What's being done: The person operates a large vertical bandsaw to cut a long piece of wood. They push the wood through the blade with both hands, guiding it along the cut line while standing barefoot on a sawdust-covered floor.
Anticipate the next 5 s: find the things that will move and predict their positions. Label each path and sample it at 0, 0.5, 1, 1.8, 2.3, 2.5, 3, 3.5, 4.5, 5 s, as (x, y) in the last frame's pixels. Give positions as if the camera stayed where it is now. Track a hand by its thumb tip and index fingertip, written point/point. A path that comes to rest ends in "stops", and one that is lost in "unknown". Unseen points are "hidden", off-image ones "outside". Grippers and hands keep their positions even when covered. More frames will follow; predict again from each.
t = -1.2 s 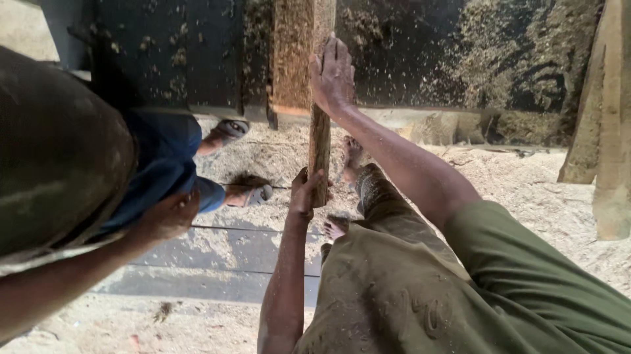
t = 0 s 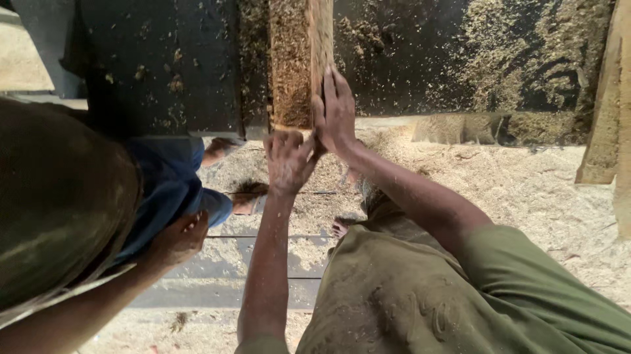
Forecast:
light brown wooden plank: (321, 64) outside outside hidden hidden hidden hidden hidden hidden hidden
wooden plank with dark bark edge: hidden hidden (623, 99) (409, 104) (397, 116) (368, 141) (368, 137) (328, 102) (337, 90) (337, 86)
left hand: (326, 150)/(315, 134) (311, 99)/(295, 72) (254, 222)/(236, 204) (372, 153)/(392, 148) (381, 196)/(363, 168) (332, 243)/(326, 218) (364, 222)/(325, 174) (340, 204)/(326, 191) (353, 187)/(337, 171) (354, 176)/(337, 162)
right hand: (318, 93)/(331, 65) (335, 58)/(337, 15) (618, 27)/outside (409, 140)/(417, 116) (383, 140)/(423, 95) (358, 179)/(352, 166) (364, 99)/(361, 62) (315, 108)/(343, 70) (331, 87)/(349, 48) (334, 70)/(350, 29)

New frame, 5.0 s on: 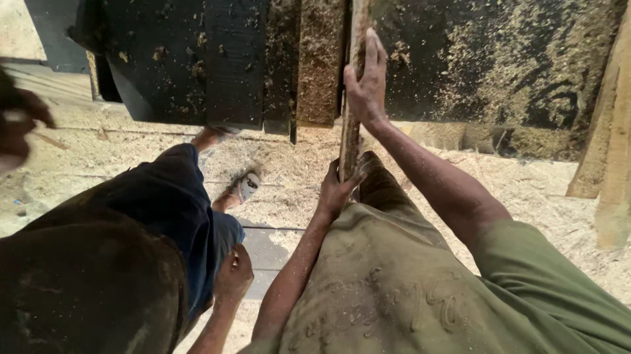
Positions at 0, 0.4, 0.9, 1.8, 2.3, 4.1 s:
wooden plank with dark bark edge: (354, 84) (356, 87) (357, 75) (358, 38) (356, 47) hidden
left hand: (364, 174)/(345, 159) (368, 150)/(351, 142) (361, 161)/(344, 133) (362, 126)/(340, 99) (368, 76)/(338, 43) (237, 277)/(220, 274)
right hand: (352, 68)/(374, 28) (354, 37)/outside (348, 92)/(375, 57) (350, 61)/(377, 13) (345, 4)/outside (295, 50)/(287, 5)

